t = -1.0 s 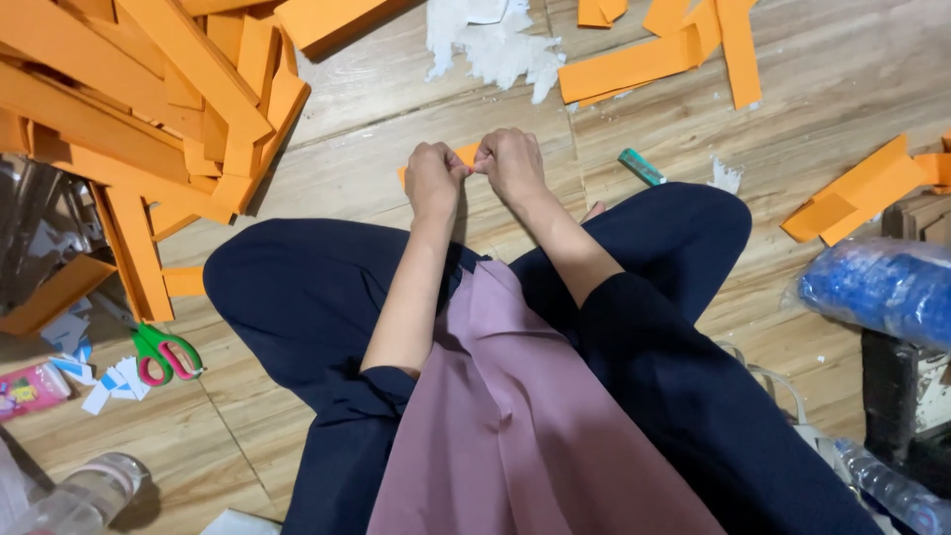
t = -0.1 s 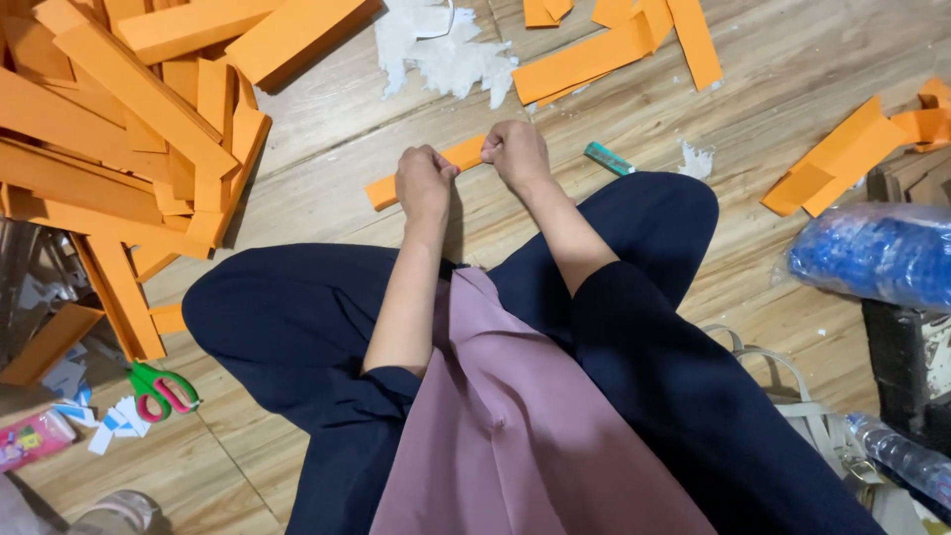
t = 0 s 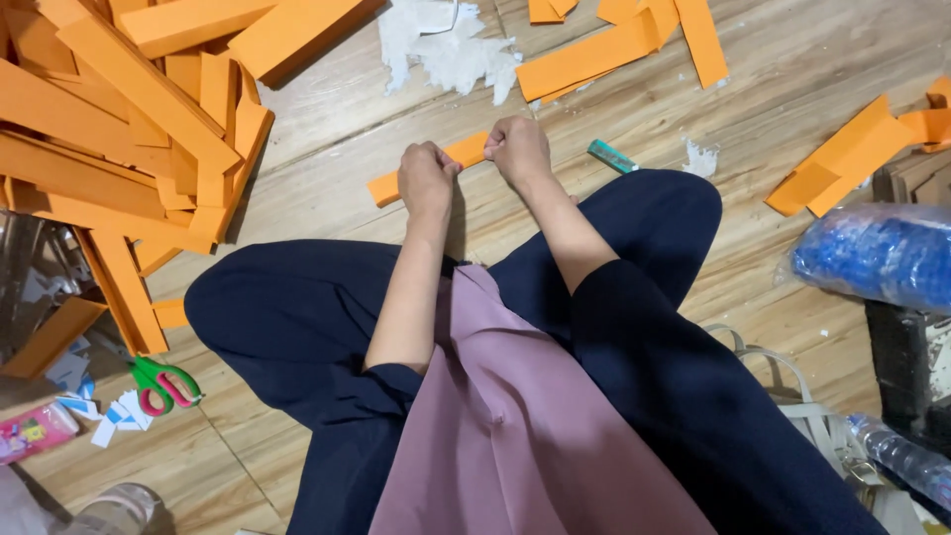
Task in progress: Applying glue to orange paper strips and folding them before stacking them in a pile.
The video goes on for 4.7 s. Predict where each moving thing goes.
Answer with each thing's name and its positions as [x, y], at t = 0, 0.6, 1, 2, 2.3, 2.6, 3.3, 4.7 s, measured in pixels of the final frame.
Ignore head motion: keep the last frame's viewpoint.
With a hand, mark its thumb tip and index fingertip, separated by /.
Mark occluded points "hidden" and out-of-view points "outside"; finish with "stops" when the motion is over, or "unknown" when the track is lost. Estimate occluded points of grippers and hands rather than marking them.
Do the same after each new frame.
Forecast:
folded orange paper strip: [435, 166] [429, 167] [401, 173] [425, 152] [424, 156] [422, 150] [418, 149] [413, 150]
small green glue stick: [612, 158] [612, 158] [612, 158] [523, 160] [493, 160] [456, 184] [437, 64] [472, 169]
left hand: [458, 169]/[449, 171] [448, 179]/[445, 178] [421, 178]/[419, 176] [449, 200]/[424, 118] [448, 206]/[420, 115] [445, 207]/[411, 112] [443, 203]/[401, 107] [441, 212]/[397, 115]
right hand: [484, 155]/[489, 151] [484, 158]/[484, 157] [457, 174]/[458, 178] [577, 131]/[582, 128] [495, 169]/[494, 158] [451, 185]/[451, 178] [429, 78]/[411, 75] [448, 178]/[445, 183]

